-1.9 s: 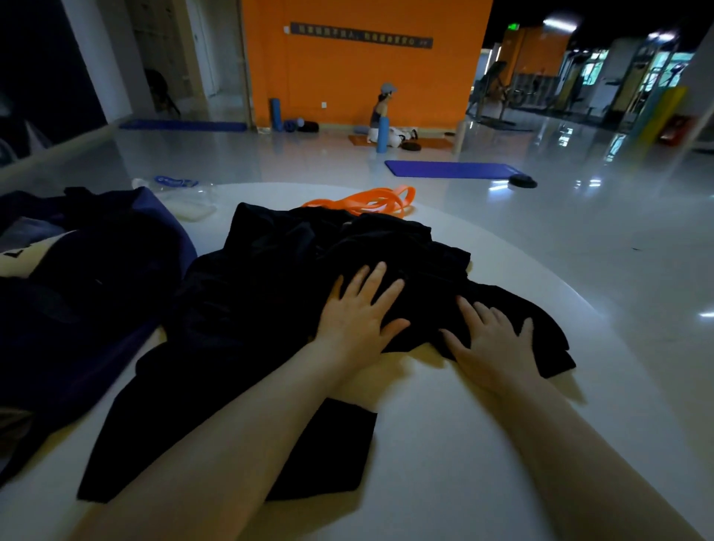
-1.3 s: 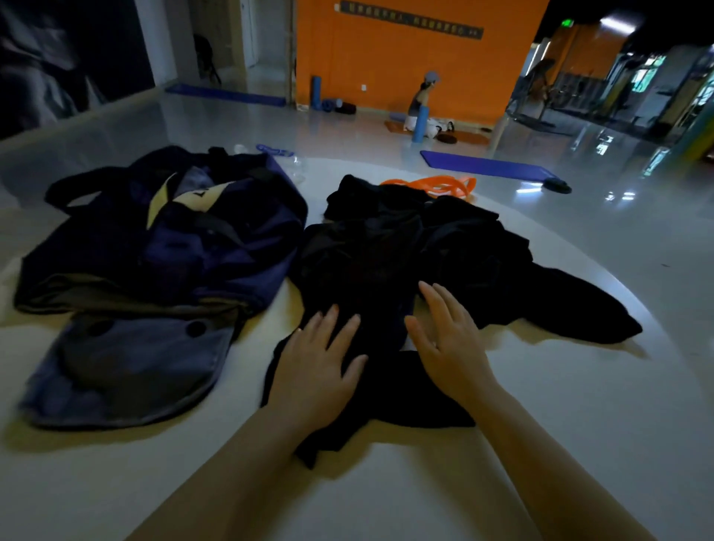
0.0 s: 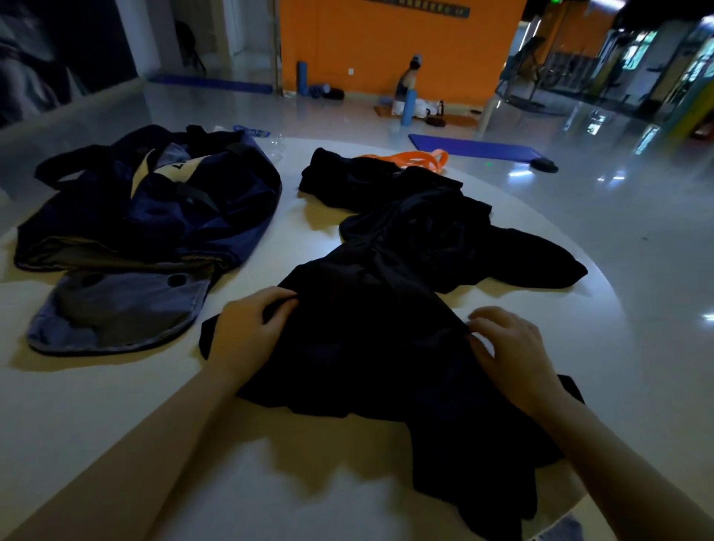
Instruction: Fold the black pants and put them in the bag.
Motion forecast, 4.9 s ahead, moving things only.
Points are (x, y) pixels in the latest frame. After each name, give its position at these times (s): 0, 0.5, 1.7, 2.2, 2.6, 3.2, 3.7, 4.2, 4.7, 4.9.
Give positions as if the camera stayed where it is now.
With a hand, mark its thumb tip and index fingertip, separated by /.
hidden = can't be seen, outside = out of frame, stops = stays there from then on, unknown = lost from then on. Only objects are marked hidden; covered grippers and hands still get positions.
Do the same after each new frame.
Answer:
black shorts with reflective stripes: (379, 357) (362, 338) (359, 363) (386, 373) (365, 371) (371, 362) (328, 385) (324, 414) (322, 429) (359, 409)
left hand: (296, 300)/(300, 297) (255, 234)/(260, 237) (282, 217)/(284, 213) (371, 336)/(368, 291) (408, 312)/(387, 277) (373, 346)/(375, 300) (130, 395)/(156, 344) (176, 369)/(197, 354) (193, 315)/(222, 288) (249, 296)/(264, 264)
right hand: (464, 331)/(463, 332) (438, 284)/(431, 288) (485, 239)/(484, 232) (531, 374)/(525, 328) (540, 313)/(535, 288) (480, 391)/(450, 345) (269, 436)/(273, 366) (275, 464)/(276, 394) (356, 331)/(351, 344) (443, 318)/(419, 319)

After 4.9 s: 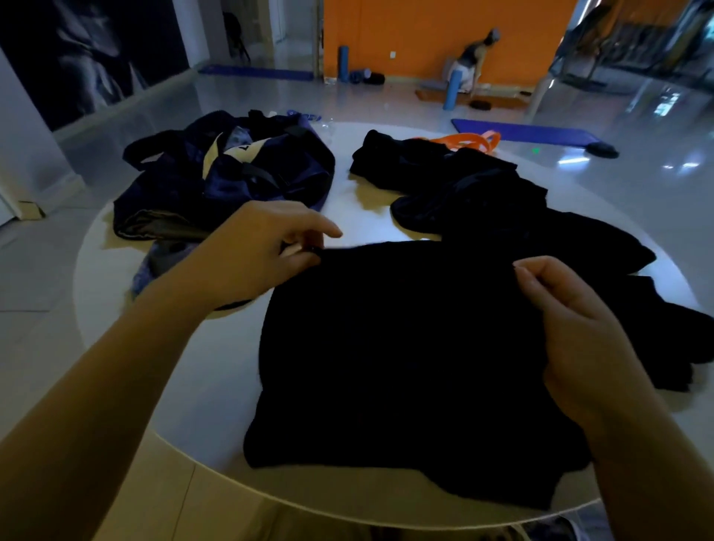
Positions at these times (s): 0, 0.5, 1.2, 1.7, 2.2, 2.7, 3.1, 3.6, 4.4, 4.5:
black shorts with reflective stripes: (430, 363) (486, 389) (472, 359) (469, 365) (456, 365) (456, 274) (479, 349) (479, 344) (495, 211) (497, 171)
left hand: (326, 259)/(340, 230) (387, 353)/(392, 341) (402, 201)/(406, 206) (425, 292)/(425, 238) (389, 267)/(428, 239) (331, 194)/(351, 132) (442, 317)/(466, 265) (443, 268)/(450, 261) outside outside
right hand: (524, 275)/(494, 280) (670, 399)/(606, 389) (454, 248)/(446, 244) (468, 237)/(456, 237) (548, 384)/(539, 317) (569, 144)/(565, 113) (502, 381)/(482, 328) (483, 373)/(466, 368) outside outside

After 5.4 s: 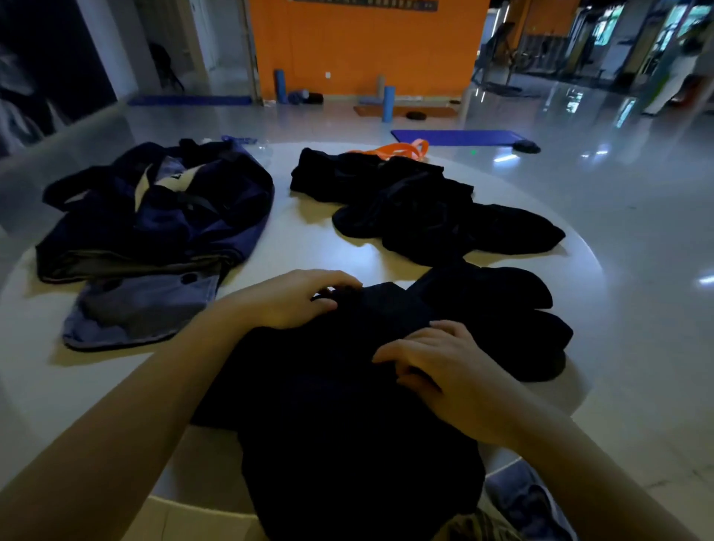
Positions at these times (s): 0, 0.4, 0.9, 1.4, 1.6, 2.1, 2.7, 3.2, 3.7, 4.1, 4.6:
black shorts with reflective stripes: (368, 396) (383, 400) (346, 329) (329, 305) (313, 310) (305, 332) (335, 353) (314, 358) (312, 357) (325, 357) (339, 357)
left hand: (335, 305)/(362, 286) (346, 345)/(361, 311) (315, 254)/(319, 230) (310, 237)/(323, 203) (292, 242)/(312, 203) (268, 231)/(281, 217) (322, 328)/(334, 318) (138, 365)/(170, 355) (299, 262)/(300, 265) (299, 274)/(298, 245) (278, 349)/(287, 338)
right hand: (391, 373)/(363, 355) (482, 401)/(470, 352) (423, 328)/(405, 279) (344, 292)/(325, 274) (389, 304)/(365, 275) (429, 311)/(423, 317) (363, 316)/(352, 285) (416, 295)/(407, 277) (357, 398)/(341, 392) (393, 359)/(376, 350) (404, 276)/(407, 293)

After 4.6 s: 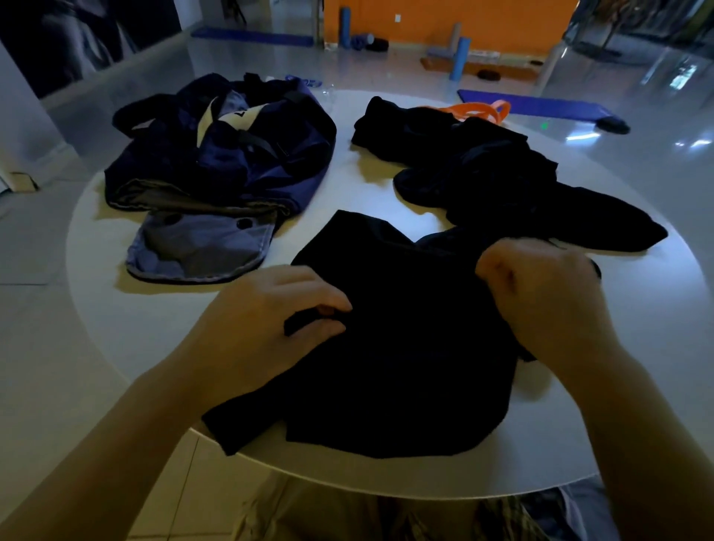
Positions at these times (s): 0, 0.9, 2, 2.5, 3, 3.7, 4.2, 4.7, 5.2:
black shorts with reflective stripes: (402, 335) (442, 311) (513, 56) (518, 36) (434, 61) (470, 148) (452, 125) (409, 110) (477, 36)
left hand: (341, 317)/(349, 305) (428, 194)/(439, 162) outside outside outside outside outside outside outside
right hand: (487, 258)/(484, 277) (506, 129)/(490, 126) outside outside (520, 34)/(529, 33) (585, 19)/outside (651, 20)/outside outside outside

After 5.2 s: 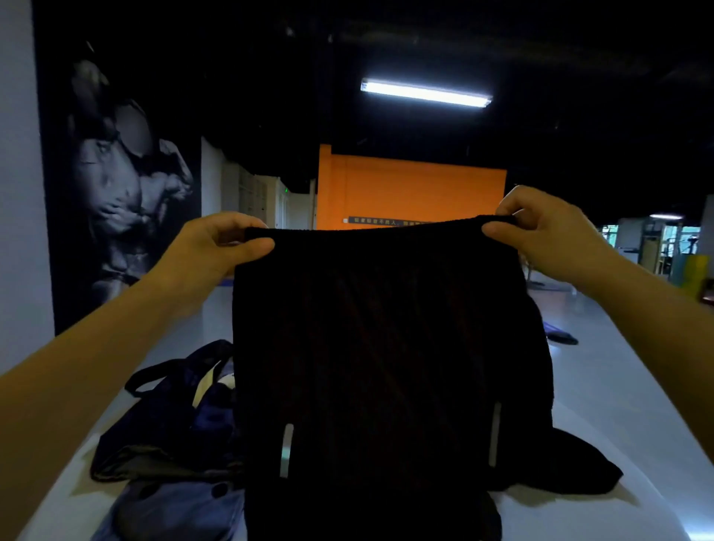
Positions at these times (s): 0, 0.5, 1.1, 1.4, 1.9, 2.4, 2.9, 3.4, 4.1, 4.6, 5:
black shorts with reflective stripes: (385, 379) (382, 396) (398, 481) (405, 491) (392, 473) (396, 377) (433, 408) (399, 421) (411, 371) (411, 488) outside
left hand: (269, 246)/(275, 232) (248, 212)/(254, 205) (197, 264)/(257, 232) (186, 355)/(228, 313) (272, 324)/(281, 305) (300, 243)/(306, 230) (298, 255)/(316, 242) (302, 275)/(298, 255) (258, 202)/(249, 183) (276, 319)/(279, 323) (319, 490)/(334, 484)
right hand: (482, 225)/(492, 223) (521, 208)/(522, 198) (597, 260)/(575, 276) (594, 283)/(580, 297) (523, 324)/(544, 332) (514, 264)/(517, 238) (597, 282)/(538, 254) (575, 336)/(540, 326) (572, 197)/(598, 169) (508, 325)/(510, 301) (472, 510)/(467, 492)

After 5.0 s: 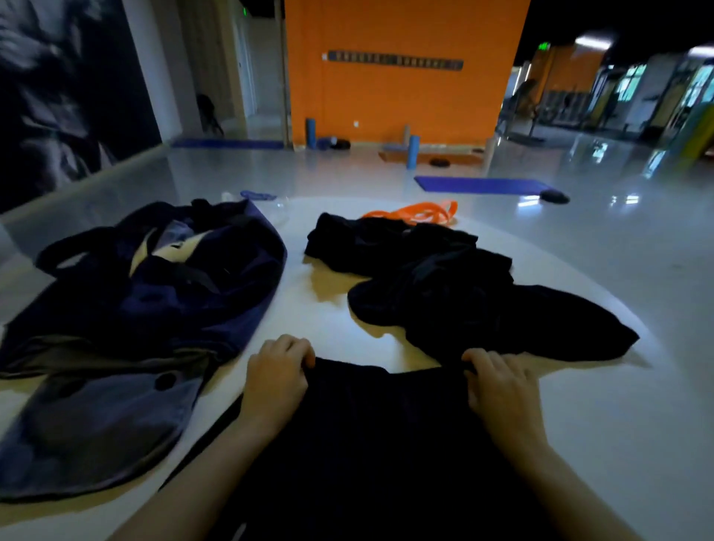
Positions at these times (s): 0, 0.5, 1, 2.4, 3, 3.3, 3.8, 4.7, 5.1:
black shorts with reflective stripes: (379, 463) (394, 418) (390, 453) outside outside outside outside (423, 540) (395, 518)
left hand: (291, 373)/(308, 368) (313, 306)/(319, 306) (400, 411)/(420, 369) outside outside outside outside outside/(443, 512) outside/(405, 535)
right hand: (467, 385)/(464, 369) (456, 309)/(458, 299) (466, 345)/(465, 325) outside/(503, 518) outside outside outside outside (524, 494)/(505, 494)

